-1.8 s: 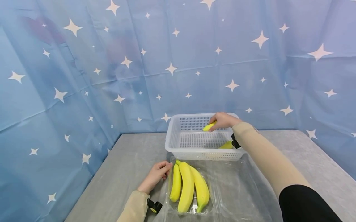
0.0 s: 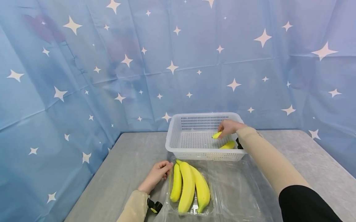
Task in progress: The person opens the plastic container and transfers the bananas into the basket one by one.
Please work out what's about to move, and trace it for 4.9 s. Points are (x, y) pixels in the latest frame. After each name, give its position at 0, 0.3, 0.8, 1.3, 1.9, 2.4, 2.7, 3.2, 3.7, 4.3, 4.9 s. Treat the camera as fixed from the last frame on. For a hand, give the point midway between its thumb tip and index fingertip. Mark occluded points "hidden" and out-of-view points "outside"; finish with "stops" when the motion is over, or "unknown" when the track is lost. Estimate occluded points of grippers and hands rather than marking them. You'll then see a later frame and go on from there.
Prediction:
small yellow banana: (220, 133) (221, 135) (221, 139) (222, 141) (223, 142) (227, 141) stops
right hand: (222, 136) (223, 138) (224, 140) (225, 142) (226, 142) (223, 136) (220, 134) (210, 143) (199, 167) (192, 193) (192, 196)

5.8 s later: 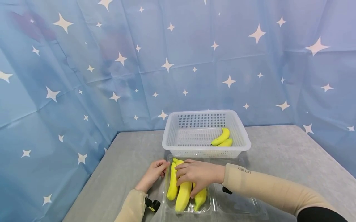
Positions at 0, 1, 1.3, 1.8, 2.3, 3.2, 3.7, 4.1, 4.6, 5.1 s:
right hand: (188, 192) (189, 192) (189, 192) (189, 191) (190, 190) (190, 185) stops

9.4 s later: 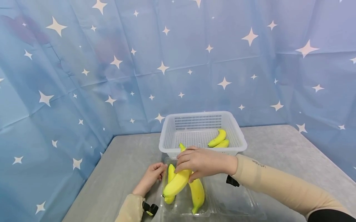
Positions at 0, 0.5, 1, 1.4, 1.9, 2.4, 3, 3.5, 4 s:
large yellow banana: (184, 175) (184, 165) (186, 156) (188, 150) (189, 143) (192, 138) (195, 134) (196, 131) (196, 130)
right hand: (188, 179) (188, 169) (189, 161) (190, 155) (193, 147) (195, 142) (198, 137) (199, 134) (199, 132)

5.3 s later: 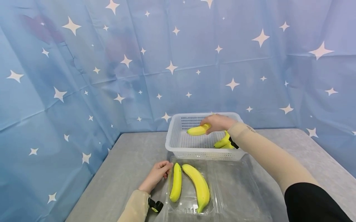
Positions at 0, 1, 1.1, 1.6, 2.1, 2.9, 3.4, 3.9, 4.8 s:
large yellow banana: (204, 129) (206, 137) (206, 137) (209, 140) (210, 142) (210, 142) (210, 142) (214, 141) (214, 141)
right hand: (207, 131) (209, 138) (209, 139) (212, 142) (213, 142) (214, 143) (213, 142) (210, 131) (190, 164)

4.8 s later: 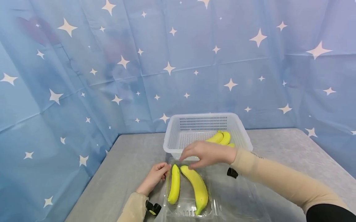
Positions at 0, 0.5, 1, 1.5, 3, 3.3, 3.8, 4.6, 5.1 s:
small yellow banana: (175, 184) (175, 184) (175, 184) (175, 186) (180, 186) (181, 186) (181, 185) (179, 182) (178, 178)
right hand: (188, 166) (185, 189) (181, 192) (181, 191) (183, 190) (185, 189) (184, 190) (183, 186) (182, 183)

